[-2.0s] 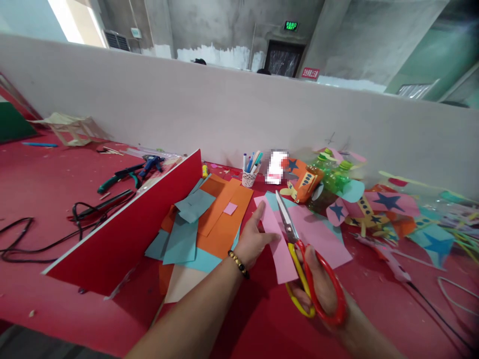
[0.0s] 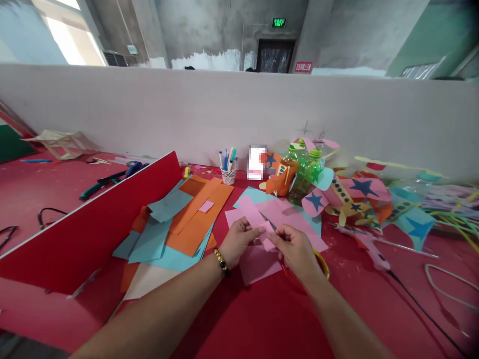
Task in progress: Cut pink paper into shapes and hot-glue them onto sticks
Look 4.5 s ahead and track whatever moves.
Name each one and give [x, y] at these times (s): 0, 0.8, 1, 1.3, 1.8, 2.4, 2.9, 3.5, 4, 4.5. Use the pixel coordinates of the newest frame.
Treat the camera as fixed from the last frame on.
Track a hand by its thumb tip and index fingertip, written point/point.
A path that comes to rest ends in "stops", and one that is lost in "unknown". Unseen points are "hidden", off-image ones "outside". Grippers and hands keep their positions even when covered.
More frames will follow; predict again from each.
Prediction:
pink paper strip: [259, 223] [258, 224] [257, 224] [261, 227] [269, 233] [269, 234] [272, 239] [270, 247] [267, 241] [267, 238]
left hand: [267, 228]/[265, 225] [264, 229]/[260, 225] [264, 228]/[258, 227] [266, 232]/[261, 228] [271, 238]/[266, 237] [270, 237]/[261, 241] [268, 236]/[264, 242] [266, 233]/[260, 241] [268, 239]/[261, 239] [268, 242]/[264, 238]
right hand: [269, 232]/[276, 242] [267, 234]/[273, 244] [266, 236]/[272, 244] [270, 234]/[273, 238] [271, 237]/[274, 239] [272, 237]/[273, 233] [274, 237]/[277, 230] [276, 238]/[278, 233] [279, 235]/[275, 229] [275, 234]/[275, 236]

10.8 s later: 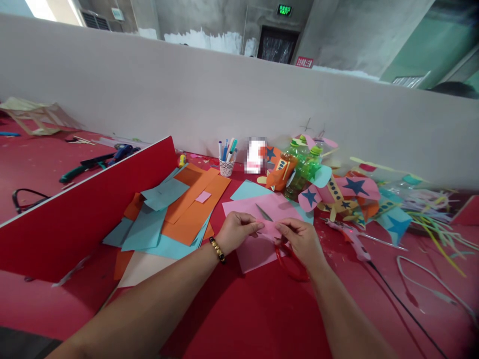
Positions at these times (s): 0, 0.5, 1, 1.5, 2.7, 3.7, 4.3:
pink paper strip: [269, 228] [265, 231] [265, 229] [266, 239] [268, 223] [275, 224] [253, 222]
left hand: [266, 225]/[261, 231] [263, 218]/[260, 226] [259, 218]/[259, 224] [267, 229]/[267, 235] [269, 226]/[264, 232] [268, 228]/[262, 235] [260, 216]/[254, 223]
right hand: [277, 225]/[275, 228] [273, 226]/[274, 234] [268, 235]/[273, 242] [268, 236]/[272, 244] [271, 225]/[272, 230] [283, 219]/[283, 222] [274, 230]/[277, 234]

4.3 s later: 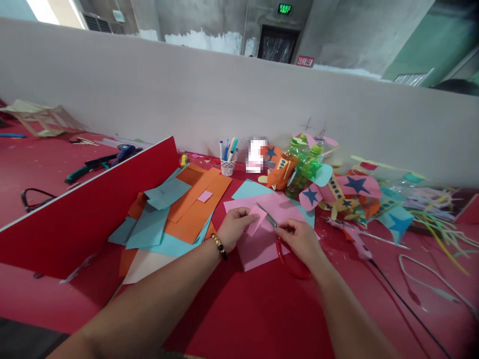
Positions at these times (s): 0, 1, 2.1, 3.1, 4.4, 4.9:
scissors with red and yellow handles: [279, 233] [272, 222] [262, 231] [265, 232] [266, 238] [267, 241]
pink paper strip: [254, 220] [238, 202] [238, 202] [236, 201] [222, 208] [220, 211]
left hand: [261, 215]/[255, 222] [241, 197]/[238, 203] [241, 194]/[238, 204] [241, 196]/[237, 203] [229, 206]/[230, 208] [227, 210]/[224, 212]
right hand: [275, 229]/[278, 233] [271, 230]/[269, 231] [263, 234]/[260, 242] [264, 233]/[265, 247] [264, 241]/[271, 254] [264, 246]/[273, 258]

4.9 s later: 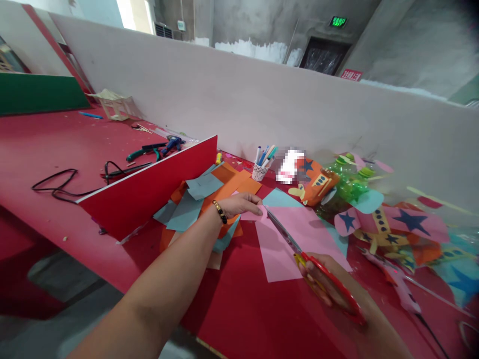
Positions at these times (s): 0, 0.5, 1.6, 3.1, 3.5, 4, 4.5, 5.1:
scissors with red and yellow handles: [302, 256] [305, 260] [314, 237] [298, 243] [298, 244] [299, 245] stops
pink paper strip: [256, 213] [254, 218] [267, 200] [274, 205] [273, 206] [273, 205] [271, 204] [268, 204]
left hand: [263, 214]/[259, 216] [260, 221]/[258, 221] [273, 194]/[267, 199] [278, 198]/[269, 208] [278, 198]/[268, 208] [277, 198]/[270, 207] [276, 198]/[268, 206] [275, 198]/[267, 203]
right hand: [300, 261]/[306, 276] [300, 270]/[313, 280] [316, 247]/[303, 249] [301, 251]/[296, 265] [301, 251]/[299, 265] [303, 250]/[300, 265] stops

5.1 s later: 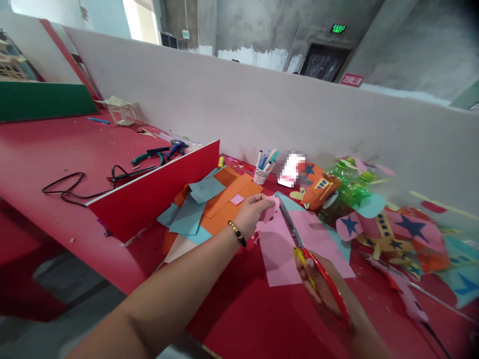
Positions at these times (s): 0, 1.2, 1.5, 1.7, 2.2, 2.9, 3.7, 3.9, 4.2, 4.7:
scissors with red and yellow handles: [302, 250] [276, 264] [286, 268] stops
pink paper strip: [269, 207] [264, 202] [283, 250] [295, 249] [308, 255] [278, 281] [299, 340] outside outside outside
large pink paper sheet: [302, 243] [302, 243] [302, 243] [302, 243] [302, 243] [306, 243] [290, 232] [286, 229] [249, 202] hidden
left hand: [276, 202]/[269, 207] [271, 197]/[265, 202] [296, 222]/[286, 226] [305, 234]/[295, 237] [294, 224]/[290, 230] [268, 227]/[265, 212] unknown
right hand: [304, 254]/[304, 270] [282, 280]/[280, 270] [296, 254]/[293, 256] [301, 250]/[302, 264] [310, 249]/[314, 263] [290, 287]/[295, 297] [319, 348]/outside outside outside outside

